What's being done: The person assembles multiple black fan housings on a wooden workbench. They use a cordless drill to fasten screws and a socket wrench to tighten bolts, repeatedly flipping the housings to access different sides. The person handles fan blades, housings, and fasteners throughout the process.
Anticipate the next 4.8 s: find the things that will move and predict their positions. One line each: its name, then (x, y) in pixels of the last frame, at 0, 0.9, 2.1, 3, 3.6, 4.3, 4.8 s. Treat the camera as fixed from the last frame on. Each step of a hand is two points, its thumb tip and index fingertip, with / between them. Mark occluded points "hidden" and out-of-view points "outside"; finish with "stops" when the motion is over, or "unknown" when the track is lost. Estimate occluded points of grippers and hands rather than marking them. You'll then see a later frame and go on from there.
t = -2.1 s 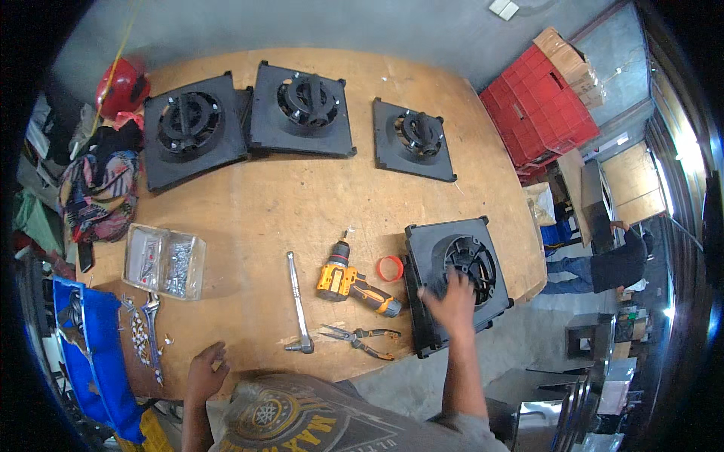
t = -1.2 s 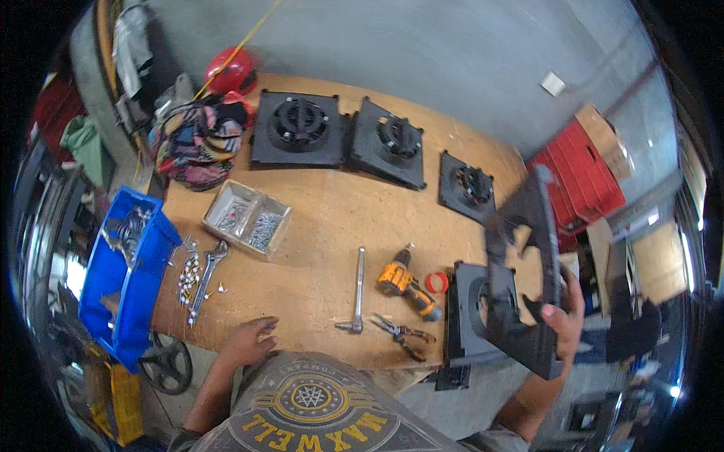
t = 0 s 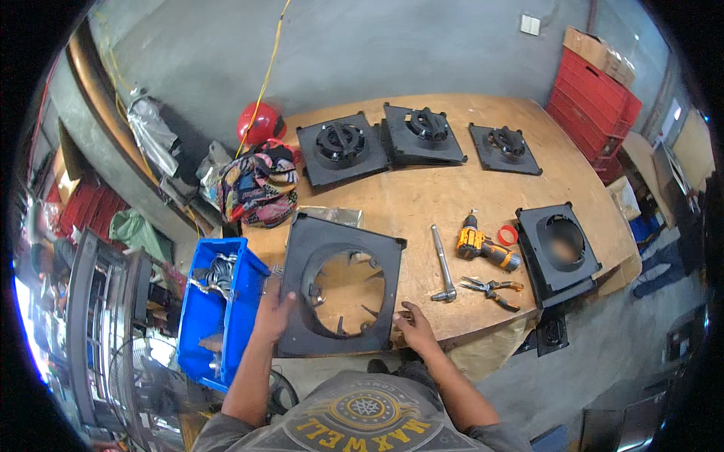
black square housing frame: (342, 288) (367, 290) (379, 300) stops
left hand: (294, 292)/(293, 280) (359, 310)/(364, 283) (351, 338)/(338, 318) (518, 317)/(523, 304) (508, 310)/(512, 300) stops
right hand: (394, 316)/(402, 304) (425, 279)/(400, 280) (423, 278)/(433, 266) (510, 328)/(515, 323) (490, 331)/(490, 331) (496, 337)/(495, 332) (496, 335)/(495, 328)

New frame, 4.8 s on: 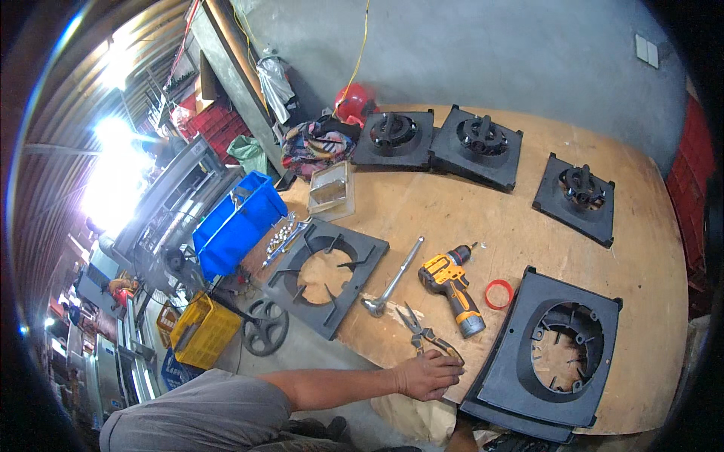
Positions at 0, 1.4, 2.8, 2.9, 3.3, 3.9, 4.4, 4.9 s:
black square housing frame: (325, 276) (325, 276) (336, 283) (338, 283) (314, 263) (300, 257) (308, 256) (322, 257)
round black perforated burner: hidden (338, 407) (388, 307) (393, 301) (422, 270) (331, 270) (331, 267) (322, 256)
left hand: (442, 389)/(456, 379) (338, 405)/(377, 382) (340, 264)/(360, 232) (342, 263)/(362, 234) (317, 248)/(327, 213) (301, 238)/(307, 218) (312, 235)/(319, 216) (325, 223)/(340, 206)
right hand: (456, 412)/(464, 405) (306, 423)/(333, 425) (404, 306)/(422, 305) (407, 300)/(425, 298) (436, 264)/(452, 266) (349, 260)/(348, 257) (365, 250)/(366, 251) (350, 274)/(355, 282)

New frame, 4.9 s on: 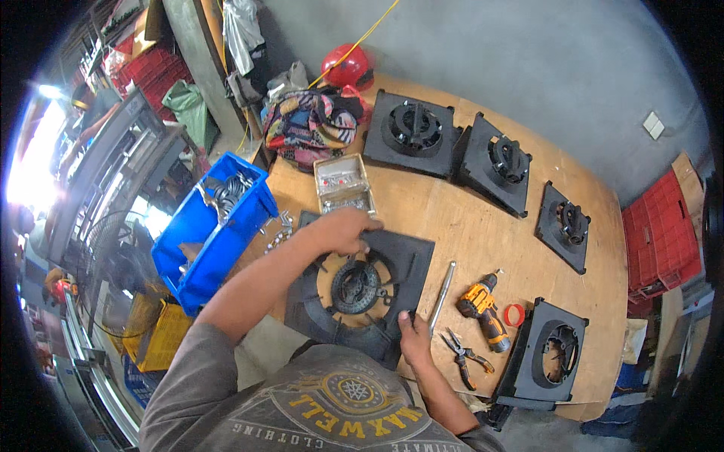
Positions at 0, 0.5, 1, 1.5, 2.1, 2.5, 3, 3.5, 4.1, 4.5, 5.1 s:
black square housing frame: (358, 288) (357, 287) (364, 289) (363, 288) (366, 287) (368, 288) (373, 289) (379, 290) (370, 283) (370, 283) (381, 292)
round black perforated burner: (355, 286) (355, 286) (368, 290) (368, 289) (369, 290) stops
left hand: (363, 251)/(377, 228) (367, 248)/(382, 227) (391, 255)/(402, 233) (327, 272)/(325, 269) (326, 282)/(336, 278) (322, 288)/(337, 277) (302, 270)/(308, 260) (274, 231)/(274, 231) (316, 293)/(321, 285) (328, 314)/(332, 306) (327, 296)/(337, 303)
right hand: (402, 311)/(396, 312) (401, 303)/(394, 309) (416, 306)/(412, 302) (414, 305)/(411, 300) (421, 302)/(417, 295) (417, 304)/(429, 294) (429, 310)/(442, 298) (417, 300)/(427, 287) (339, 309)/(345, 300) (349, 316)/(350, 312) (360, 326)/(365, 322)

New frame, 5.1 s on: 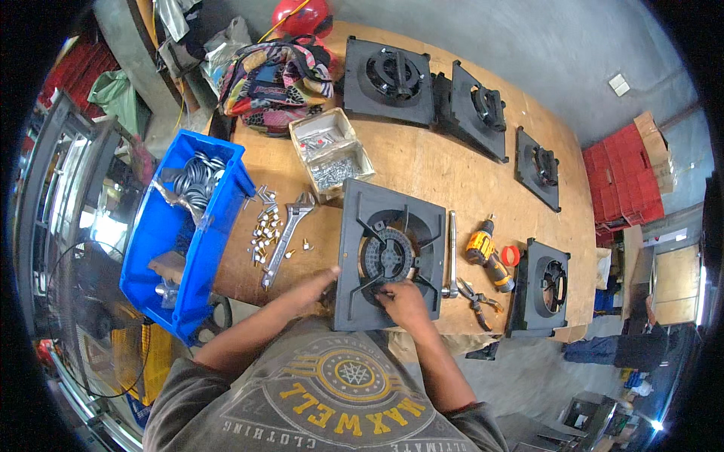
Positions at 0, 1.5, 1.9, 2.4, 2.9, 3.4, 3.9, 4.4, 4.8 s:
left hand: (339, 275)/(347, 278) (365, 262)/(376, 239) (363, 253)/(362, 239) (351, 260)/(355, 251) (364, 261)/(364, 254) (259, 226)/(260, 219) (251, 258)/(250, 246) (319, 168)/(323, 155) (341, 180)/(342, 178)
right hand: (380, 297)/(383, 291) (355, 279)/(360, 266) (400, 237)/(405, 232) (380, 231)/(382, 223) (382, 226)/(389, 220) (411, 248)/(414, 239) (447, 278)/(448, 272) (466, 297)/(477, 282) (476, 300)/(488, 290)

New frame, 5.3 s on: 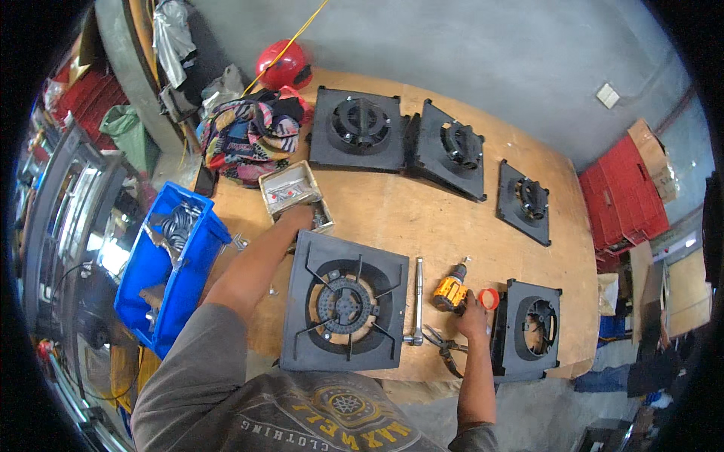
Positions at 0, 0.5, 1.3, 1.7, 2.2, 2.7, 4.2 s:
left hand: (311, 226)/(309, 216) (308, 230)/(303, 222) (298, 226)/(302, 219) (315, 260)/(319, 236) (320, 282)/(312, 256) (304, 300)/(310, 294) (301, 233)/(302, 231)
right hand: (457, 318)/(471, 293) (454, 312)/(471, 290) (458, 311)/(474, 291) (447, 301)/(466, 277) (386, 322)/(388, 310) (380, 315)/(384, 306) (469, 301)/(474, 295)

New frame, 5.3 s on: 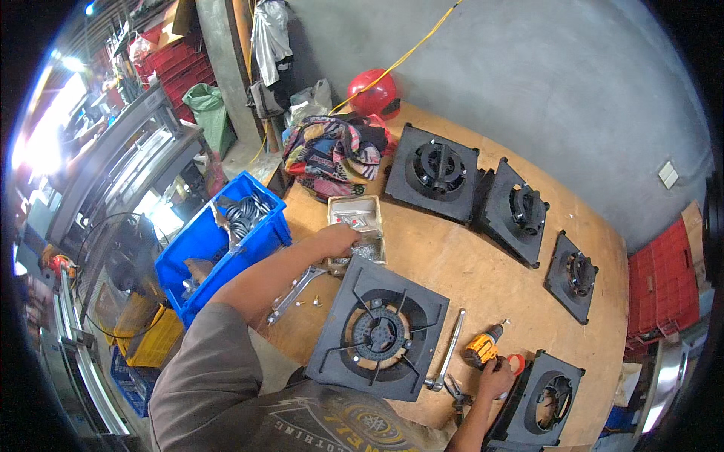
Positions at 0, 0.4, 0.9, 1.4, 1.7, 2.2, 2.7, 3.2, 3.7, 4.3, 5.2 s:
black square housing frame: (379, 330) (379, 330) (379, 330) (379, 330) (379, 330) (378, 328) (376, 328) (375, 327) (365, 325) (375, 327) (374, 327)
round black perforated burner: (378, 333) (378, 333) (378, 333) (378, 333) (378, 333) (379, 332) (376, 331) (375, 331) (364, 328) (374, 330) (373, 329)
yellow and black cordless drill: (483, 350) (484, 349) (487, 350) (487, 350) (434, 387) (400, 381) (400, 378) (393, 378) (390, 374) stops
left hand: (348, 252)/(350, 245) (345, 242)/(344, 240) (323, 323)/(325, 316) (318, 319)/(315, 314) (335, 348)/(335, 347) (349, 358)/(359, 351) (350, 363)/(362, 354) (353, 367)/(367, 356) (345, 369)/(365, 353) (354, 375)/(369, 361) (350, 328)/(367, 337)
right hand: (494, 362)/(502, 361) (494, 360)/(501, 358) (501, 361)/(507, 355) (485, 373)/(506, 355) (426, 417)/(435, 398) (397, 406)/(400, 397) (396, 404)/(403, 395) (392, 402)/(400, 387) (389, 399)/(401, 386) (390, 399)/(400, 386) (399, 388)/(392, 364)

